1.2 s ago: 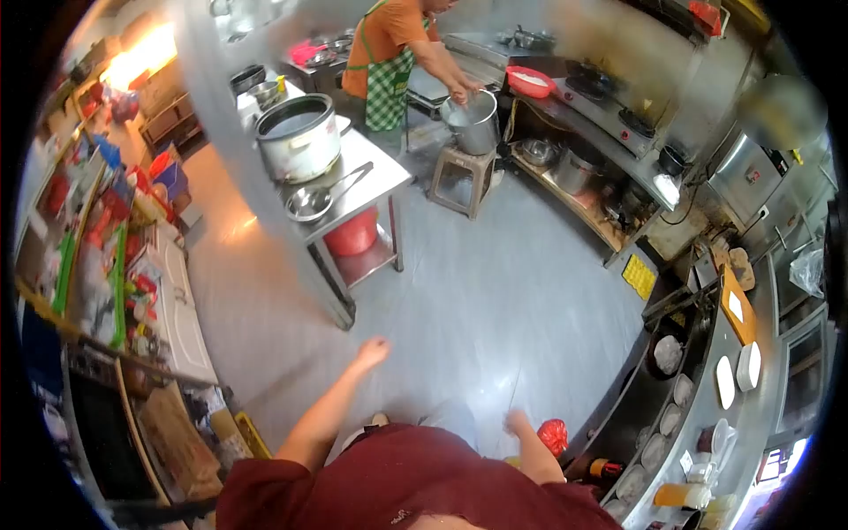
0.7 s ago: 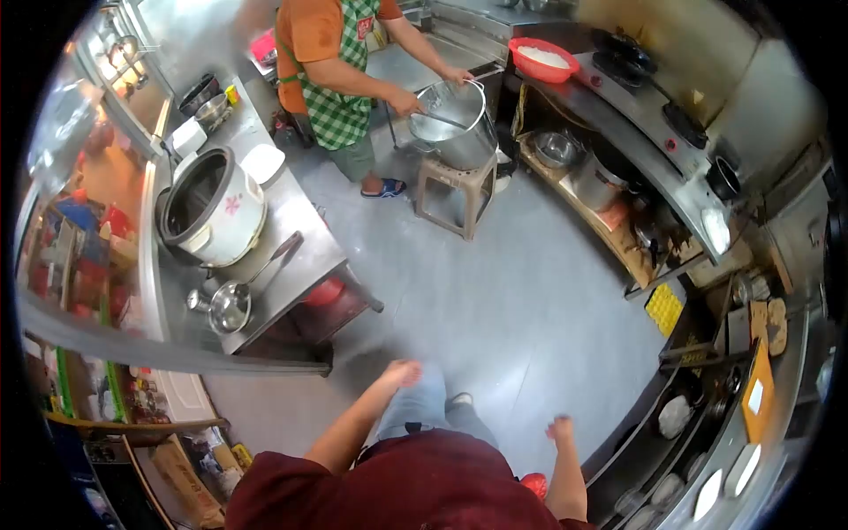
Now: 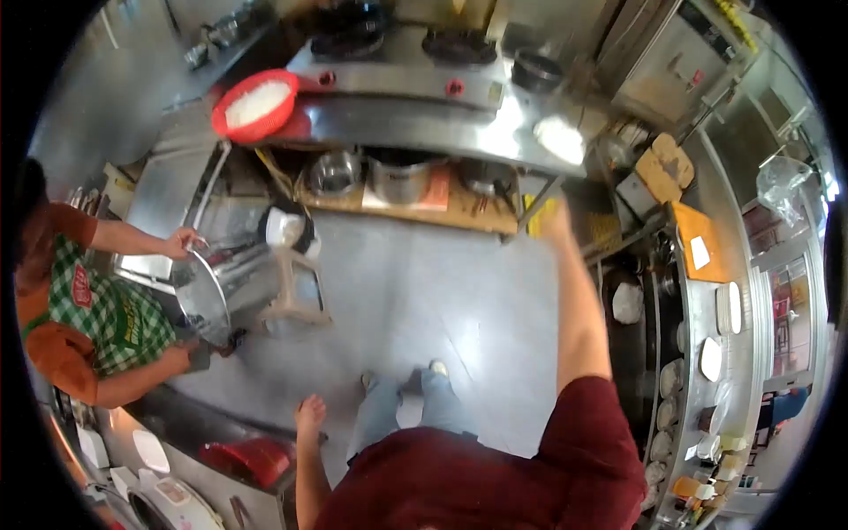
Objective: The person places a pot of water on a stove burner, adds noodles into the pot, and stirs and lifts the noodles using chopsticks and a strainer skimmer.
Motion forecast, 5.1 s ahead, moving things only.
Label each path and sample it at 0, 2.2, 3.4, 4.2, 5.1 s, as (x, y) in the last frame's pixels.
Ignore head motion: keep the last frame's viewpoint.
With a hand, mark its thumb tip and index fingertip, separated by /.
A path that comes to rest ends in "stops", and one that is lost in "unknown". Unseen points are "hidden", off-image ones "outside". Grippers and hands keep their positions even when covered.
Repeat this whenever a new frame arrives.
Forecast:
left hand: (315, 396)/(317, 395) (340, 338)/(337, 345) (507, 215)/(502, 220) (538, 236)/(534, 241) (547, 252)/(540, 253)
right hand: (539, 216)/(551, 201) (446, 234)/(445, 233) (597, 270)/(593, 273) (564, 189)/(562, 192) (591, 181)/(590, 182)

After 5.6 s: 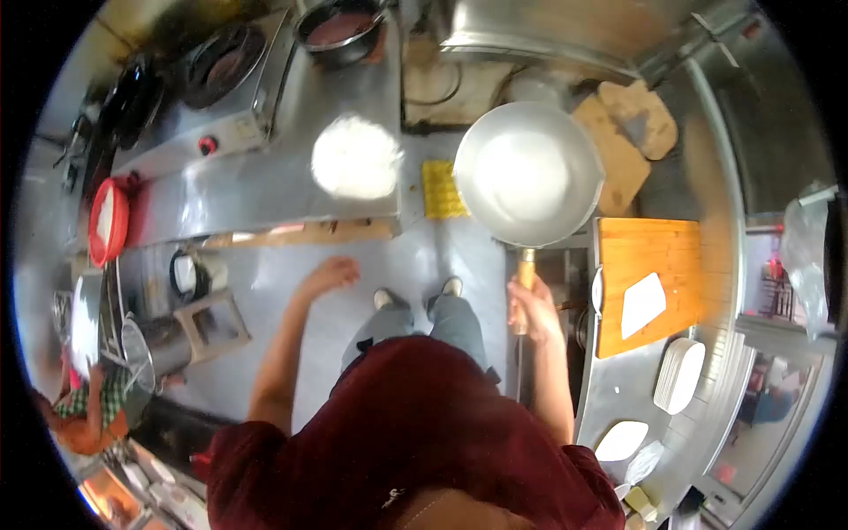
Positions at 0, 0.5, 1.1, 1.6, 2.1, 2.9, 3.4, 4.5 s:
silver saucepan with wooden handle: (529, 176) (634, 104) (612, 92) (614, 84) (603, 87) (605, 92) (602, 88) (620, 89)
left hand: (354, 268)/(358, 271) outside (678, 17)/(683, 2) (671, 1)/outside (663, 5)/outside (657, 25)/outside (657, 14)/outside (679, 21)/outside
right hand: (511, 287)/(516, 282) (615, 201)/(609, 192) (616, 174)/(602, 169) (613, 173)/(601, 166) (609, 171)/(597, 164) (611, 172)/(595, 166) (610, 170)/(597, 165) (623, 175)/(613, 168)

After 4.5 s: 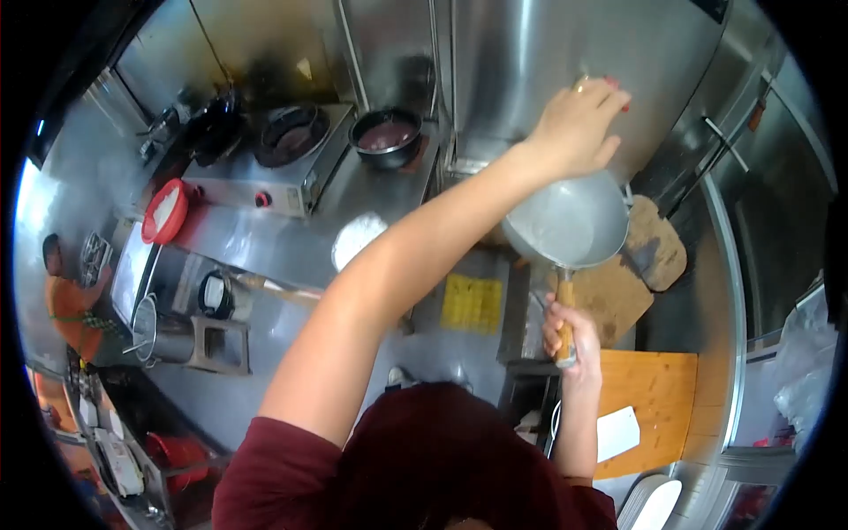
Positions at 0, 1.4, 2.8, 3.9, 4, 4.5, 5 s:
red water tap lever: (617, 90) hidden (623, 105) (623, 105) (623, 105) (623, 103) (617, 72)
left hand: (617, 137)/(626, 98) (596, 125)/(622, 101) (607, 125)/(630, 103) (600, 129)/(628, 100) (600, 128)/(628, 100) (608, 121)/(629, 102) (615, 55)/(617, 22)
right hand: (557, 303)/(551, 296) (561, 303)/(554, 297) (562, 304)/(554, 299) (562, 305)/(556, 298) (563, 305)/(557, 299) (564, 305)/(558, 298) (560, 328)/(558, 318)

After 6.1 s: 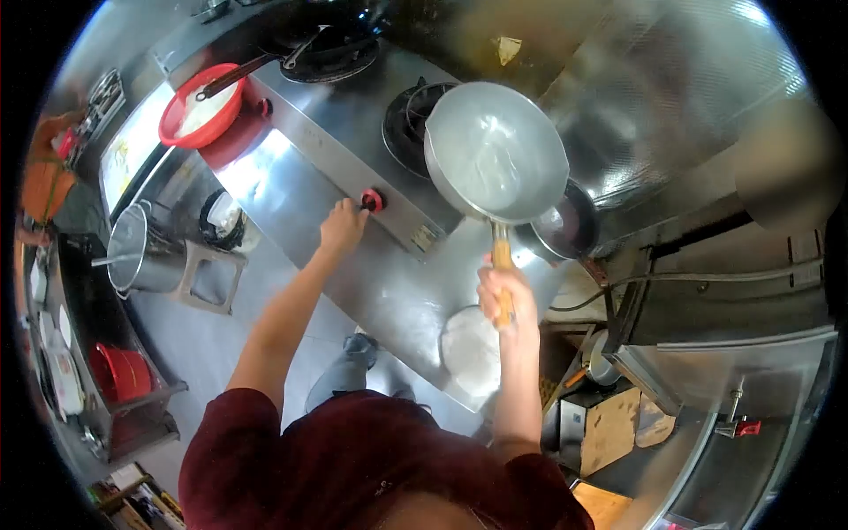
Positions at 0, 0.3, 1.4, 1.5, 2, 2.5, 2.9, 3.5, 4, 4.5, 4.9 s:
silver saucepan with wooden handle: (497, 155) (460, 102) (457, 107) (457, 107) (457, 107) (457, 107) (461, 114) (405, 158) hidden hidden hidden
left hand: (364, 212)/(351, 210) (371, 204)/(360, 202) (365, 202)/(358, 199) (363, 194)/(367, 203) (364, 199)/(368, 200) (378, 194)/(395, 220) (452, 160)/(461, 177) (287, 435)/(287, 433) outside/(241, 529) outside unknown
right hand: (495, 274)/(489, 259) (448, 168)/(447, 163) (512, 400)/(508, 392) (513, 404)/(509, 395) (473, 378)/(468, 370) (503, 404)/(498, 395) (497, 413)/(493, 403) (387, 365)/(382, 363) (174, 508)/(176, 508) unknown

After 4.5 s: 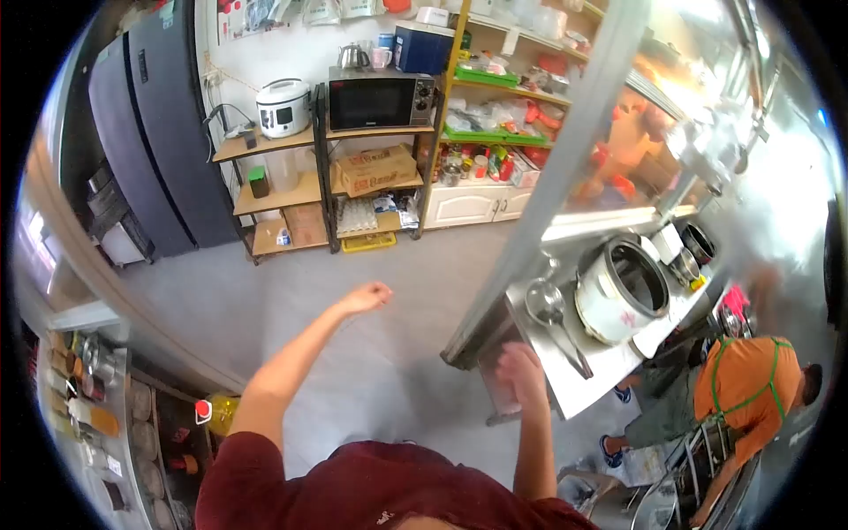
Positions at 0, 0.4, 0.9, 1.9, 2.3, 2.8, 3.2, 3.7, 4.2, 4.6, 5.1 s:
clear plastic tub: hidden hidden hidden hidden hidden hidden outside (391, 48) (401, 62) (425, 105) (420, 143)
left hand: (388, 293)/(388, 296) (351, 81)/(347, 86) (443, 3)/outside outside outside unknown
right hand: (514, 349)/(508, 350) (465, 104)/(465, 103) (510, 25)/(513, 21) outside (525, 2)/outside unknown

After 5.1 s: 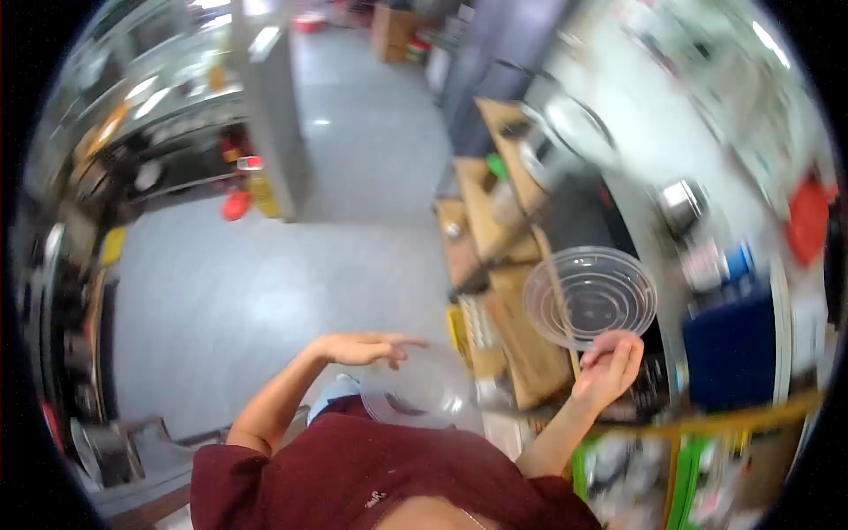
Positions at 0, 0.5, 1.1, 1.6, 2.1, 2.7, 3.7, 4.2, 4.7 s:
clear plastic tub: (417, 388) (221, 246) (119, 261) (76, 223) (47, 263) (41, 278) (48, 244) (45, 281) (46, 272)
round clear plastic lid: (590, 298) (317, 97) (121, 151) (93, 159) (49, 211) (40, 257) (68, 200) (44, 248) (40, 264)
left hand: (407, 364)/(428, 346) (213, 231)/(224, 229) (108, 274)/(115, 281) (67, 231)/(73, 239) (43, 269)/(48, 275) (39, 284)/(41, 288) (45, 248)/(47, 251) (42, 286)/(44, 290) (43, 279)/(45, 282)
right hand: (630, 340)/(620, 340) (349, 94)/(344, 101) (131, 130)/(132, 133) (97, 145)/(98, 146) (49, 202)/(49, 202) (38, 248)/(35, 250) (66, 192)/(64, 190) (41, 232)/(39, 233) (47, 242)/(47, 240)

